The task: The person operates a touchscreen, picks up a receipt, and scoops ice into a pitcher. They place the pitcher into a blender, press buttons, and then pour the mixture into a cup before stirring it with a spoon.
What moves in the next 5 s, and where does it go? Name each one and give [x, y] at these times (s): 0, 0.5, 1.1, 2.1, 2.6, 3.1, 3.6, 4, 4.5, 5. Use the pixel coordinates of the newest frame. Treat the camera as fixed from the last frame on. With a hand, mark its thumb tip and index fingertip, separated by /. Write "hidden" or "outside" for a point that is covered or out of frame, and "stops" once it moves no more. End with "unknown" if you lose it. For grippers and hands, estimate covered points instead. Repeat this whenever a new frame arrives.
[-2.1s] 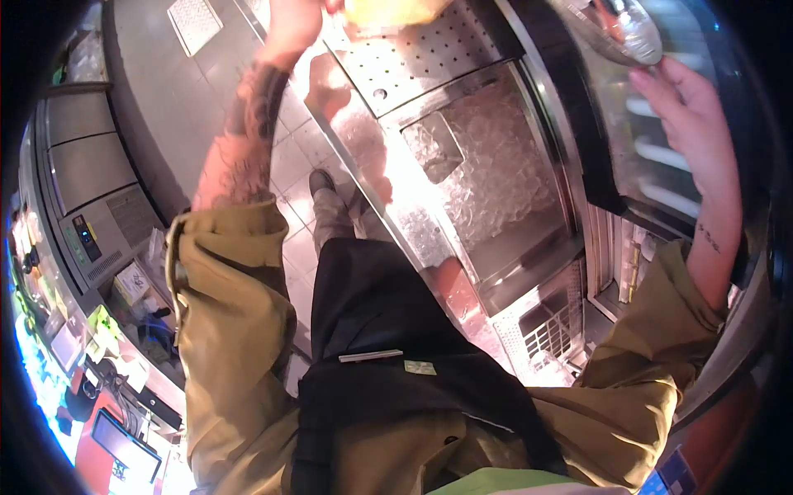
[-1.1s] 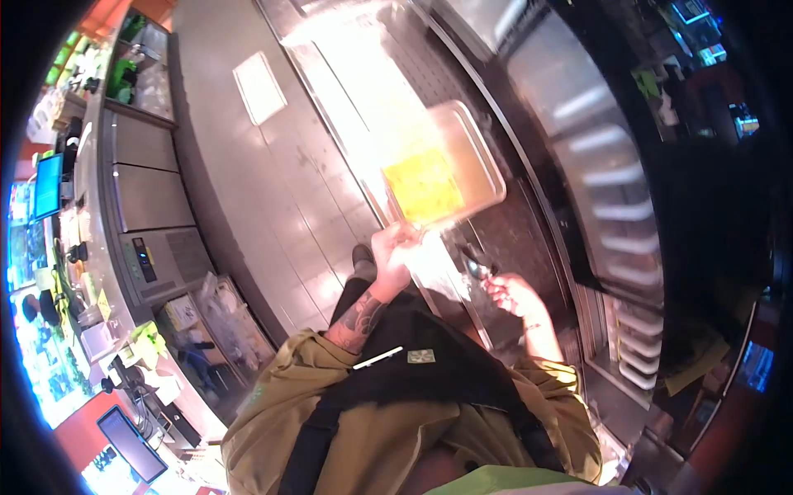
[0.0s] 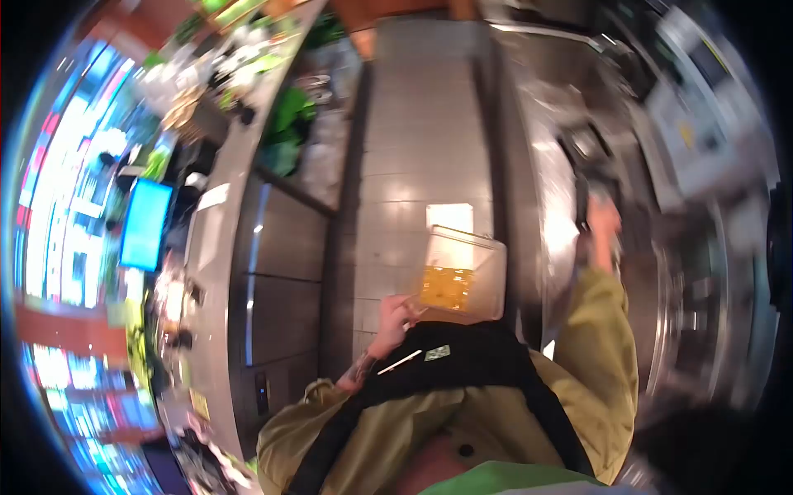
clear blender pitcher with yellow mix: [461, 275] [519, 76] [556, 69] [573, 64] [549, 69] [549, 72] [551, 52] [568, 30] [640, 19] [691, 21]
black square pitcher lid: [595, 198] [582, 119] outside outside [571, 6] outside outside outside hidden hidden
clear blender sound cover: hidden hidden hidden hidden hidden hidden hidden [703, 36] [690, 15] outside
left hand: [409, 311]/[416, 317] [473, 68]/[481, 74] [564, 54]/[566, 69] [568, 63]/[560, 61] [574, 62]/[564, 62] [572, 59]/[562, 61] [537, 35]/[549, 45] outside/[680, 22] unknown
right hand: [591, 200]/[607, 203] [595, 182]/[614, 186] [576, 55]/[593, 52] [607, 37]/[618, 52] [625, 111]/[617, 141] [583, 30]/[603, 34] [528, 85]/[531, 98] [563, 24]/[566, 29] unknown

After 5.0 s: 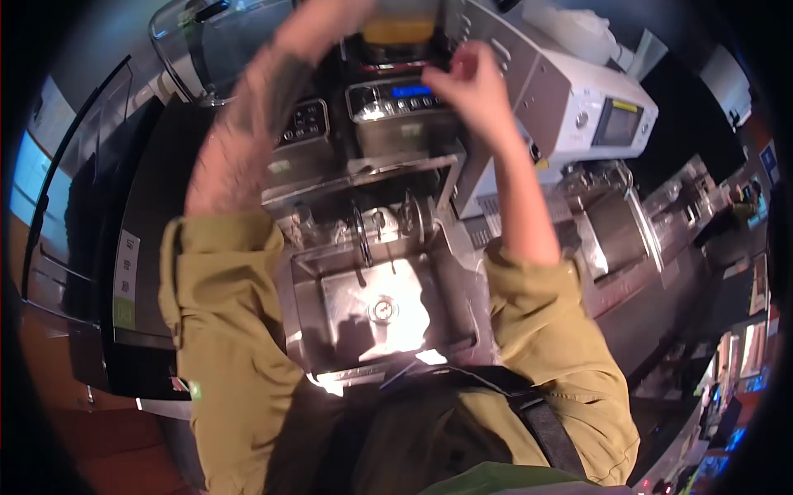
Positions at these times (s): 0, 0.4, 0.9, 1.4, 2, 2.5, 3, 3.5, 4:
clear blender pitcher with red mix: hidden hidden hidden hidden [720, 202] [720, 202] [721, 198] [726, 196] [714, 182]
clear blender sound cover: [372, 12] [399, 29] hidden hidden hidden hidden hidden hidden hidden
left hand: outside [384, 154]/[372, 107] [568, 247]/[549, 242] [671, 293]/[667, 283] [723, 283]/[720, 285] [720, 207]/[717, 193] [719, 200]/[717, 190] [721, 211]/[719, 201] [722, 205]/[720, 193]
right hand: [425, 80]/[461, 53] [536, 371]/[538, 368] [596, 366]/[595, 364] [636, 375]/[636, 377] [668, 343]/[667, 343] [733, 229]/[730, 231] [723, 209]/[723, 209] [728, 205]/[728, 205] [715, 189]/[713, 187]

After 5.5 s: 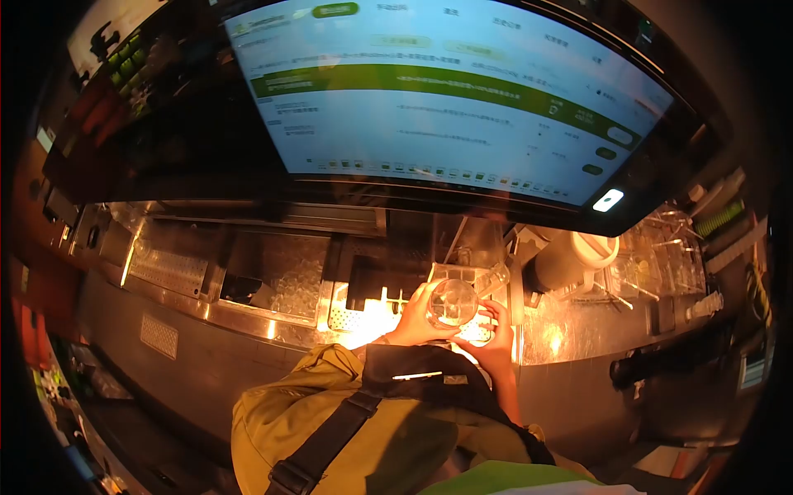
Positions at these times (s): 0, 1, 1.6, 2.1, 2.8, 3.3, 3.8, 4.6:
clear blender pitcher with red mix: [468, 247] [468, 247] [468, 247] [468, 247] [468, 247] [471, 251] [469, 249] [457, 263]
clear plastic cup: [452, 303] [463, 311] [464, 311] [464, 311] [528, 333] [546, 339] stops
right hand: [456, 336]/[486, 301] [448, 331]/[486, 292] [448, 332]/[486, 291] [448, 332]/[487, 291] [511, 343]/[548, 324] [526, 350]/[576, 335] [539, 360]/[569, 355] [474, 393]/[484, 400]

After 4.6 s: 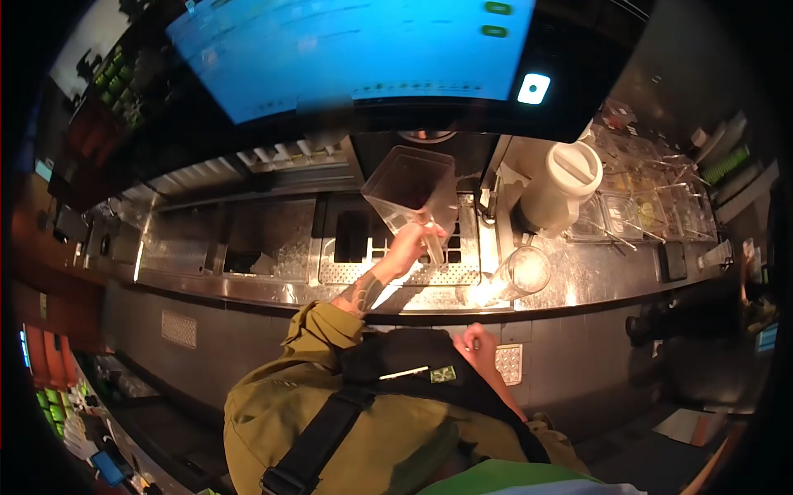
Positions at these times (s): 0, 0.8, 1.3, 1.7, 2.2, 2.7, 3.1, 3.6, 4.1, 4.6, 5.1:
metal ice scoop: hidden [247, 266] [248, 269] [290, 235] [259, 233] [190, 203] [161, 209] [295, 235] [262, 227] [211, 163] hidden
clear blender pitcher with red mix: [413, 192] [140, 252] [145, 255] [152, 255] [165, 254] [159, 242] [153, 241] [159, 247] [175, 255] hidden hidden
left hand: [427, 224]/[441, 232] [145, 284]/[157, 282] [147, 280]/[158, 280] [147, 280]/[159, 276] [152, 269]/[163, 268] [154, 264]/[162, 265] [154, 263]/[162, 265] [160, 268]/[165, 266] [144, 261]/[158, 261] [143, 267]/[156, 266] unknown
right hand: [456, 334]/[468, 342] [248, 264]/[256, 266] [246, 272]/[245, 272] [298, 231]/[301, 230] [272, 238]/[276, 234] [196, 208]/[201, 201] [164, 202]/[171, 193] [302, 231]/[306, 227] [272, 232]/[273, 227] [224, 177]/[225, 171] unknown

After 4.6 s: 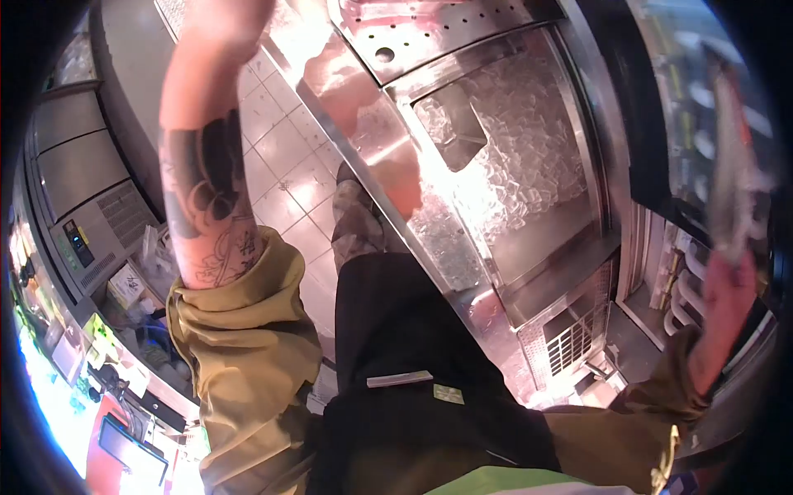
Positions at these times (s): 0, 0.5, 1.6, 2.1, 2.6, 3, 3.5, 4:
metal ice scoop: [731, 161] hidden [584, 169] [718, 198] [683, 260] [659, 310] [496, 163] hidden

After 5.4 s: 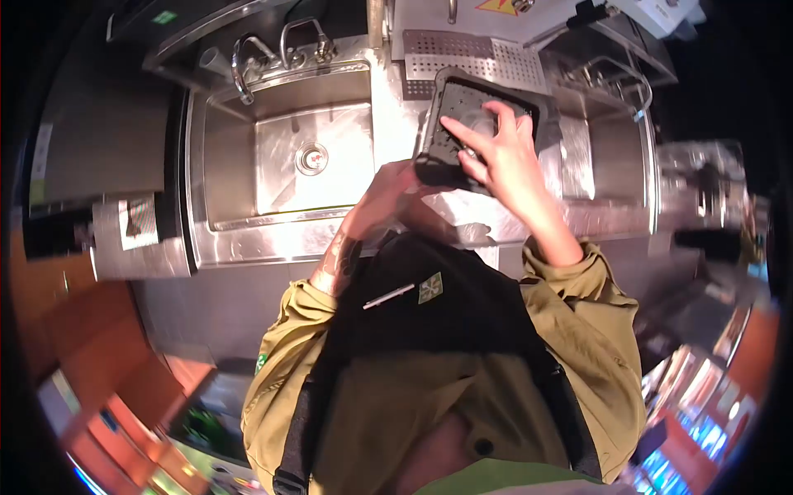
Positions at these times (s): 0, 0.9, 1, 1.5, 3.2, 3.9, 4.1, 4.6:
black square pitcher lid: [477, 130] [421, 153] [422, 158] [477, 198] hidden hidden hidden hidden
clear blender pitcher with red mix: [449, 200] [433, 198] [436, 199] [434, 192] hidden hidden hidden hidden
left hand: [419, 161]/[430, 172] [411, 169]/[394, 184] [411, 169]/[395, 186] [446, 231]/[444, 235] unknown
right hand: [468, 154]/[449, 122] [480, 55]/[494, 76] [529, 70]/[531, 89] [562, 165]/[574, 151] unknown

